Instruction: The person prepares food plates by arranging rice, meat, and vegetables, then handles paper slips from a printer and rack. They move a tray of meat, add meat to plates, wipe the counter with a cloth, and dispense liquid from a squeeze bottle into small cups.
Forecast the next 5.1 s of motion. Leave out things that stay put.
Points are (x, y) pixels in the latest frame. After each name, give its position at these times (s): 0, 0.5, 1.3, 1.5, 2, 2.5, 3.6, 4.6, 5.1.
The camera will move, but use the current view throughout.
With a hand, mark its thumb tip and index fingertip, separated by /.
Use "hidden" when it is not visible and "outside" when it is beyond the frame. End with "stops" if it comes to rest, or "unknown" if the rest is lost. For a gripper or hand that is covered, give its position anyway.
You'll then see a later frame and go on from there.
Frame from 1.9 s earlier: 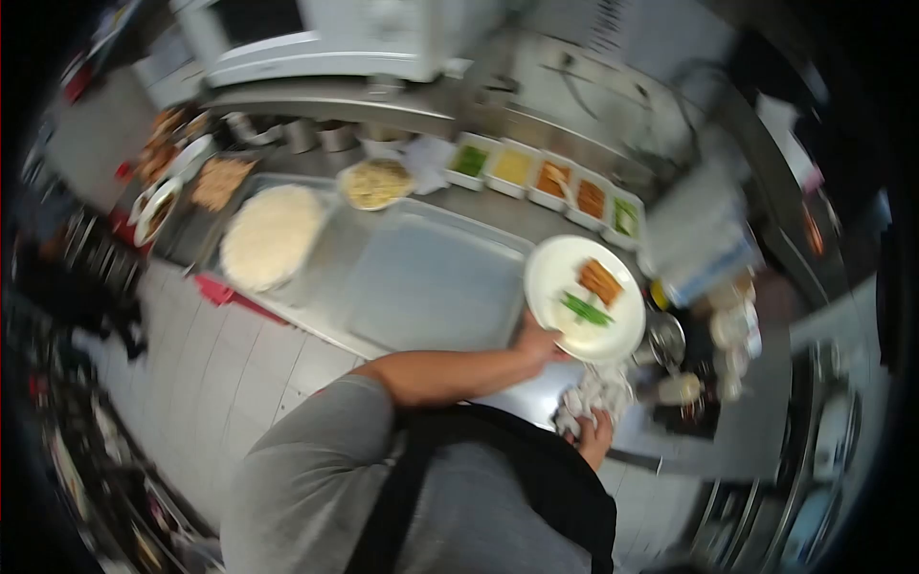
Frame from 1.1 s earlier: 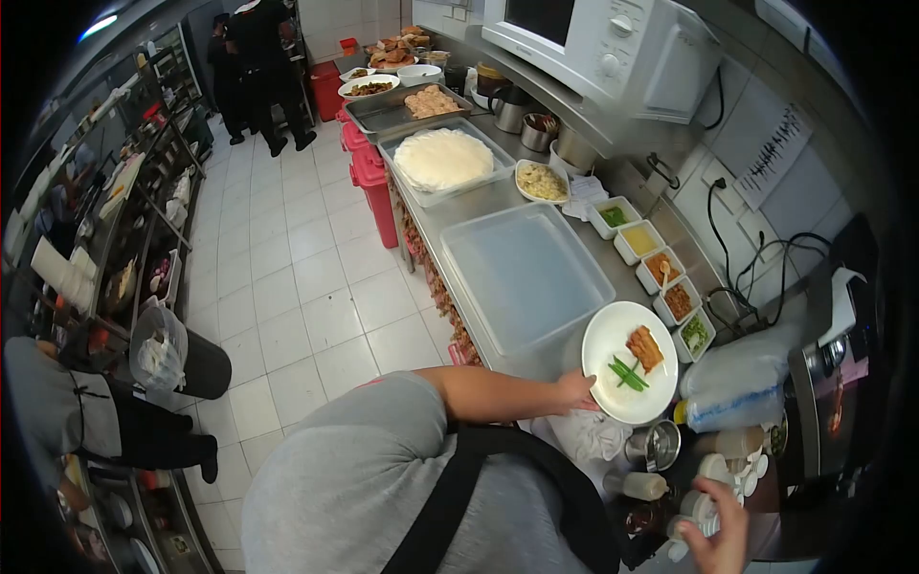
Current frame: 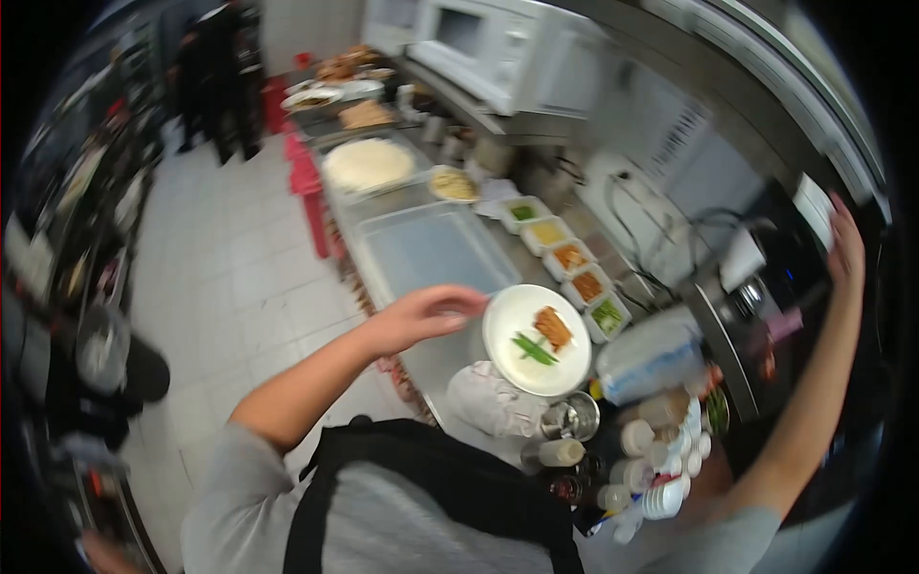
printed paper slip: (814, 208) (494, 218) (264, 142) (234, 174) (199, 168) (242, 184) (173, 126) (73, 124) (70, 117)
printed paper slip: hidden (560, 280) outside outside outside hidden hidden hidden hidden
left hand: (462, 326)/(484, 299) (484, 258)/(523, 225) (251, 146)/(263, 135) (225, 178)/(231, 168) (193, 177)/(181, 154) (225, 188)/(236, 169) (165, 136)/(169, 132) (74, 122)/(73, 124) (69, 118)/(67, 120)
right hand: (831, 213)/(824, 192) (608, 334)/(580, 302) outside outside outside (323, 64)/(307, 42) (174, 112)/(171, 109) (190, 163)/(195, 164) (140, 129)/(140, 128)

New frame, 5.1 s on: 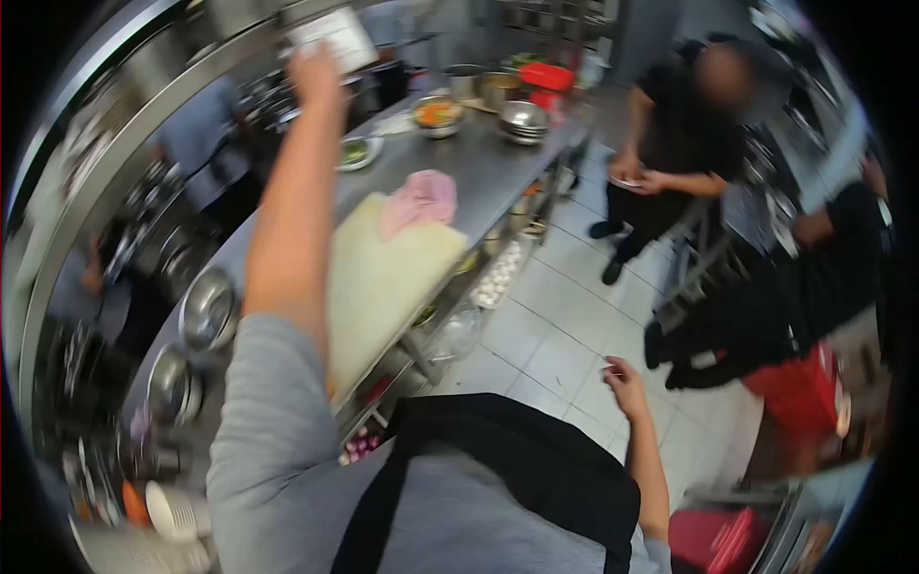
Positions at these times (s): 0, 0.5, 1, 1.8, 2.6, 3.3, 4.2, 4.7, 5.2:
left hand: (320, 47)/(313, 52) (652, 298)/(634, 290) (677, 432)/(674, 418) (686, 506)/(688, 500) outside unknown
right hand: (606, 374)/(607, 360) (584, 501)/(586, 503) (562, 525)/(565, 525) (463, 475)/(461, 474) outside outside unknown

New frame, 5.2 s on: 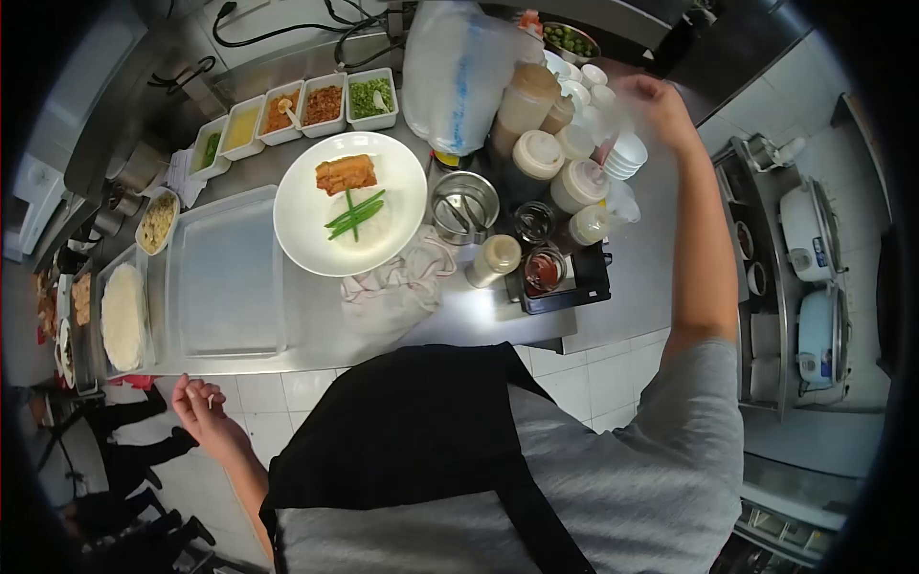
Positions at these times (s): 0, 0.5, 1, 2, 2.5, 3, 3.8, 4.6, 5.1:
squeeze bottle of dark sauce: (534, 162) (534, 162) (524, 165) (431, 289) (420, 269) (413, 258) (411, 248) (614, 190) (533, 148)
left hand: (188, 389)/(185, 376) (239, 432)/(233, 420) (313, 415)/(305, 408) (388, 407)/(359, 320) (287, 230)/(293, 207) (204, 173)/(208, 164) (194, 197)/(194, 175) (319, 276)/(317, 271) (327, 266)/(322, 250)
right hand: (619, 102)/(615, 88) (606, 117)/(601, 98) (551, 189)/(515, 144) (348, 455)/(371, 194) (356, 303)/(391, 232) (353, 284)/(393, 225) (352, 271)/(387, 218) (597, 210)/(635, 129) (539, 185)/(541, 100)

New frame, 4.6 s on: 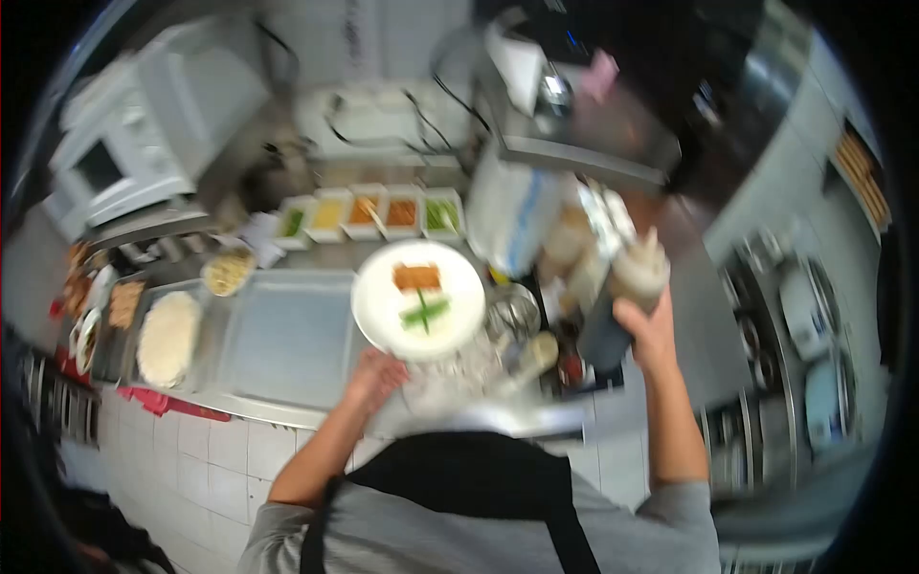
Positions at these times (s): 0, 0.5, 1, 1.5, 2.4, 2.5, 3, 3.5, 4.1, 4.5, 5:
white plate with rice, meat and green beans: (419, 298) (415, 303) (399, 365) (490, 437) (709, 267) (697, 255) (673, 231) stops
squeeze bottle of dark sauce: (626, 298) (569, 271) (564, 281) stops
left hand: (392, 354)/(388, 351) (399, 348)/(394, 334) (378, 444)/(367, 413) (460, 526)/(445, 481) (702, 395)/(661, 372) (713, 380)/(673, 363) (724, 345)/(684, 346) (699, 313)/(666, 315) (699, 291)/(659, 292) (704, 294)/(663, 292) (711, 326)/(671, 319)
right hand: (615, 306)/(638, 256) (575, 298)/(580, 237) (573, 289)/(578, 250) (578, 454)/(554, 457) (726, 293)/(720, 293) (709, 278)/(703, 278) (677, 247)/(669, 253) (672, 216)/(671, 214) (678, 218)/(677, 214) (680, 213)/(680, 208) (648, 259)/(647, 253)

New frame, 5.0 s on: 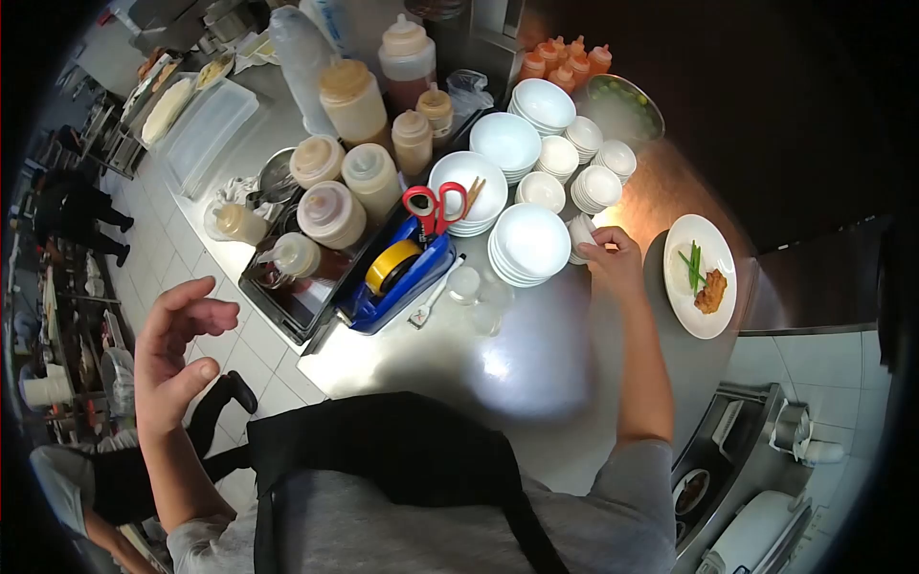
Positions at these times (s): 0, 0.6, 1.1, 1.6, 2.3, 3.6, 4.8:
squeeze bottle of brown sauce: (353, 100) (353, 100) (358, 96) (397, 90) (650, 335) (634, 330) (359, 114)
small white sauce cup: (583, 234) (589, 217) (607, 213) (589, 268) (594, 282) (594, 282) hidden
left hand: (220, 369)/(207, 279) (153, 335)/(161, 261) (361, 114)/(340, 65) (360, 138)/(345, 29) (180, 221)/(169, 195) (203, 260)/(194, 241) (180, 301)/(178, 291)
right hand: (581, 252)/(592, 245) (581, 233)/(584, 224) (613, 220)/(614, 224) (539, 242)/(618, 217) (655, 380)/(674, 340) (635, 376)/(658, 346) (337, 105)/(378, 62)

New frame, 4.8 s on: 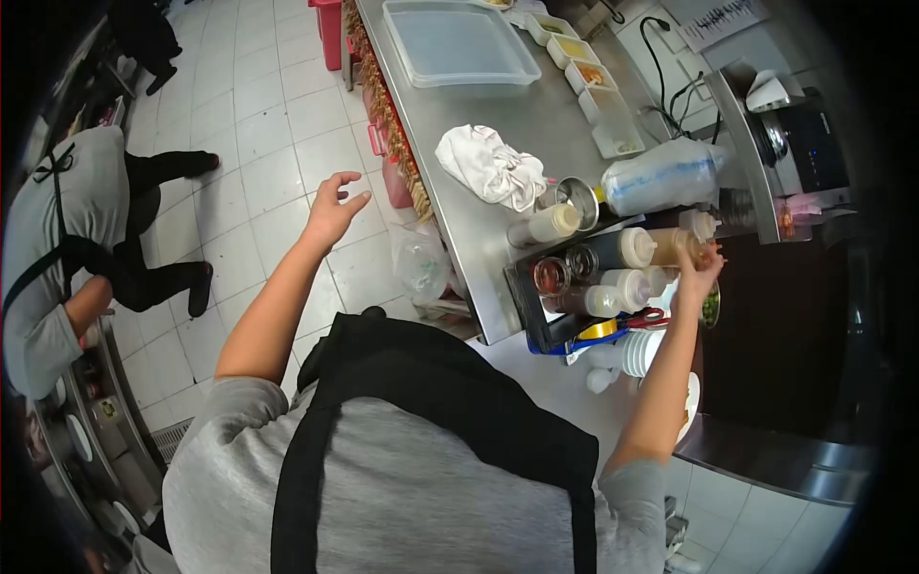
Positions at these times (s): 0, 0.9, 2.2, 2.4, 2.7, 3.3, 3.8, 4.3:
printed paper slip: hidden hidden hidden hidden outside (518, 19) outside outside
left hand: (367, 196)/(357, 178) (299, 54)/(305, 58) outside outside outside (537, 14)/(546, 3) outside outside
right hand: (685, 249)/(709, 248) (808, 113)/(840, 122) unknown

